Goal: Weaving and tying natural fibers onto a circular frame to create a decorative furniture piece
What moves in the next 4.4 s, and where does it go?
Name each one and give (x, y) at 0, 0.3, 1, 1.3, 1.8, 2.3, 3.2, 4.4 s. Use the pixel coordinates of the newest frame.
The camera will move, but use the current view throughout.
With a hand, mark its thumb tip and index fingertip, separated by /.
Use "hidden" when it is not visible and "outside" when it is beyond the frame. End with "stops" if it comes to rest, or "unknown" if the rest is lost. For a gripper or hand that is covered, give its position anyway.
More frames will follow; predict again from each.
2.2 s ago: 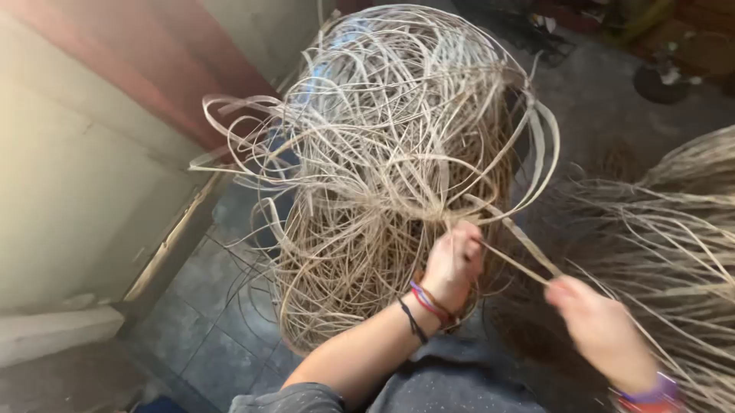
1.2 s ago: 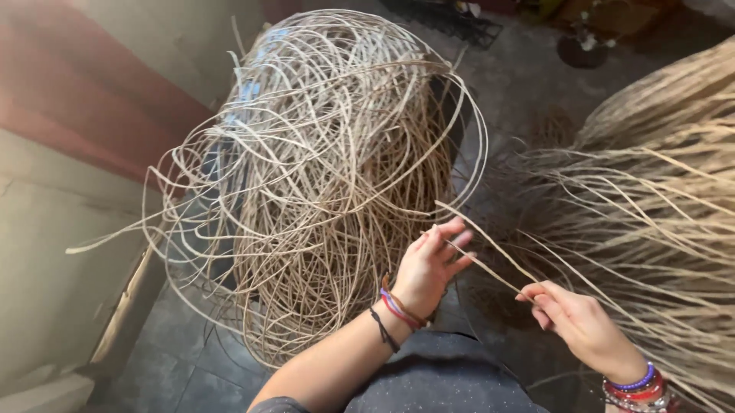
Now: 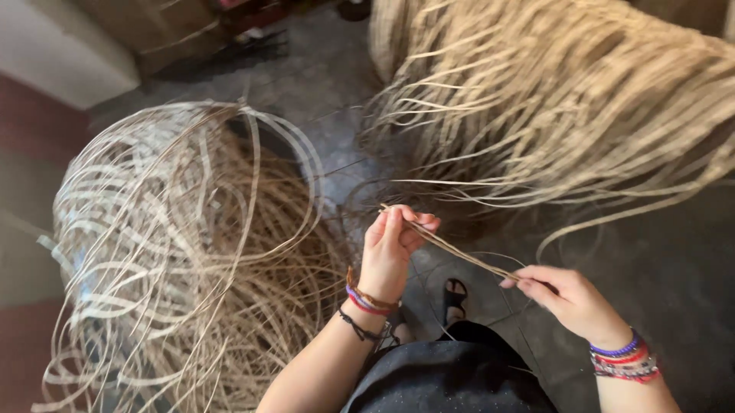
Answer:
tan fiber strand: (482, 265) (552, 267) outside outside outside outside outside outside
left hand: (395, 209)/(412, 220) (485, 219)/(467, 164) (647, 257)/(647, 196) (721, 265)/(718, 267) outside outside outside outside
right hand: (522, 283)/(503, 285) (583, 282)/(569, 287) outside outside outside outside outside outside

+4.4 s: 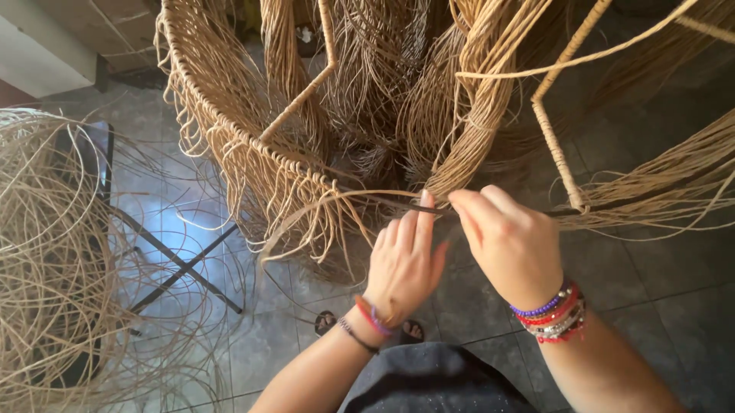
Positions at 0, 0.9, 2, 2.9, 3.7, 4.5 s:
tan fiber strand: (431, 201) (491, 229) (475, 246) (484, 243) (482, 256) (434, 236)
left hand: (447, 242)/(427, 194) (485, 215)/(475, 200) (474, 309)/(475, 230) (484, 260)/(488, 260) (464, 289)/(445, 284) (406, 246)/(431, 260)
right hand: (459, 205)/(453, 200) (496, 251)/(501, 237) (488, 263)/(481, 260) (501, 268)/(491, 272) (495, 271)/(482, 278) (443, 277)/(436, 256)

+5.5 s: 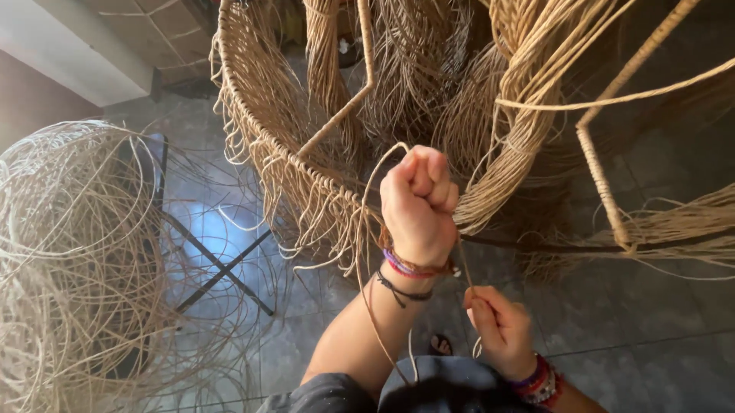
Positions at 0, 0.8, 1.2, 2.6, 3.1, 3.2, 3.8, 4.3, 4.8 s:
tan fiber strand: (462, 252) (460, 259) (452, 255) (356, 209) (363, 205) (364, 203) (348, 223) (319, 232) (327, 228)
circular metal frame with fiber fringe: (465, 149) (465, 149) (458, 150) (452, 145) (435, 143) (429, 143) (393, 138) (390, 127) (408, 130)
left hand: (415, 159)/(424, 188) (402, 259)/(407, 304) (396, 243)/(401, 287) (359, 204)/(382, 218) (365, 228)/(366, 206) (363, 238)/(360, 205) (291, 274)/(316, 258) (351, 192)/(338, 193) (349, 199)/(342, 197)
right hand: (476, 300)/(464, 307) (454, 328)/(458, 322) (475, 241)/(487, 237) (476, 245)/(484, 241) (460, 247)/(467, 237) (423, 239)/(428, 222) (367, 204)/(386, 216) (369, 213)/(374, 212) (366, 212)/(372, 213)

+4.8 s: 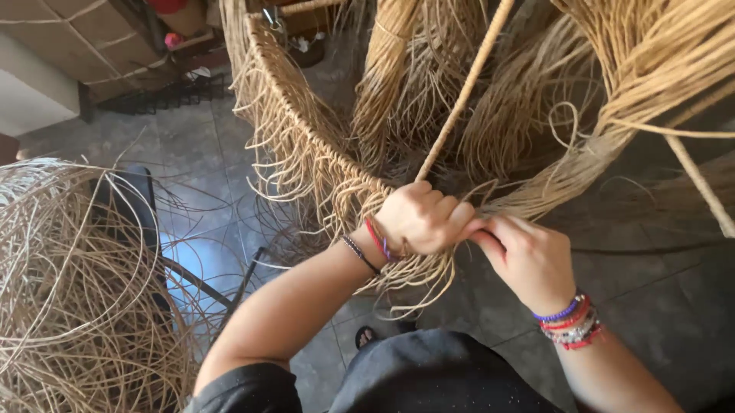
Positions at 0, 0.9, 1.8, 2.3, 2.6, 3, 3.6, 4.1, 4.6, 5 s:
tan fiber strand: hidden hidden hidden (58, 325) (97, 371) (101, 316) (162, 328) (185, 345) (200, 352) (182, 356)
circular metal frame with fiber fringe: (523, 143) (486, 114) stops
left hand: (476, 226)/(453, 222) (301, 315)/(308, 309) outside (50, 395)/(74, 353) (3, 362)/(25, 337) (165, 347)/(185, 353) (187, 333)/(200, 350) (123, 333)/(133, 344) (173, 382)/(177, 350) (135, 391)/(159, 389)
right hand: (470, 232)/(476, 232) (339, 330)/(323, 316) (95, 325)/(89, 294) (76, 323)/(74, 322) (142, 355)/(145, 364) (93, 338)/(86, 347) (150, 329)/(142, 301) (234, 343)/(247, 359) (223, 347)/(235, 364) (212, 356)/(219, 365)

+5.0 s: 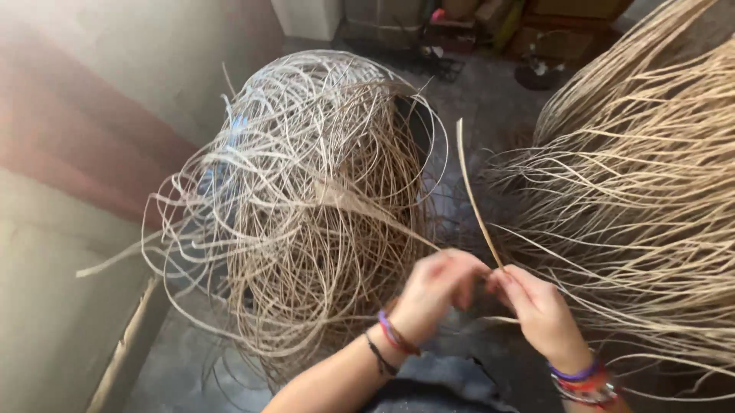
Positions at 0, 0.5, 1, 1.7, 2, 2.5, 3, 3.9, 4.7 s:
tan fiber strand: (494, 262) (487, 292) (546, 357) outside outside outside outside outside outside
left hand: (474, 264)/(487, 275) (441, 225)/(468, 232) (550, 306)/(562, 326) outside outside outside outside outside outside
right hand: (500, 278)/(487, 288) (508, 322)/(493, 342) (560, 395)/(534, 408) outside outside outside outside outside outside

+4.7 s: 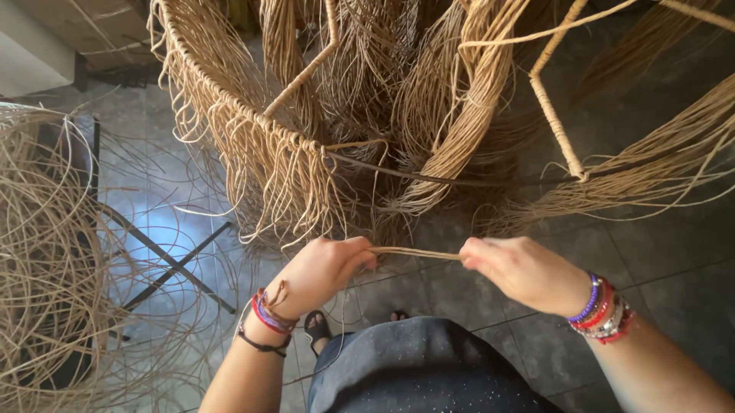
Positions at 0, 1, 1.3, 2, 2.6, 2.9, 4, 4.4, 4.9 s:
tan fiber strand: (416, 252) (480, 153) (425, 176) (462, 194) (468, 204) (457, 216) (455, 221) (449, 221) (448, 232)
left hand: (371, 253)/(368, 261) (427, 251)/(433, 242) (438, 195)/(425, 168) (460, 186)/(455, 172) (438, 275)/(430, 284) (461, 260)/(438, 211) (461, 244)/(460, 262) (428, 271)/(416, 273) (359, 260)/(357, 272)
right hand: (472, 262)/(461, 263) (497, 166)/(485, 141) (447, 183)/(444, 174) (470, 219)/(472, 199) (488, 218)/(478, 217) (467, 227)/(462, 221) (454, 235)/(451, 221) (460, 232)/(450, 218) (468, 236)/(460, 217)

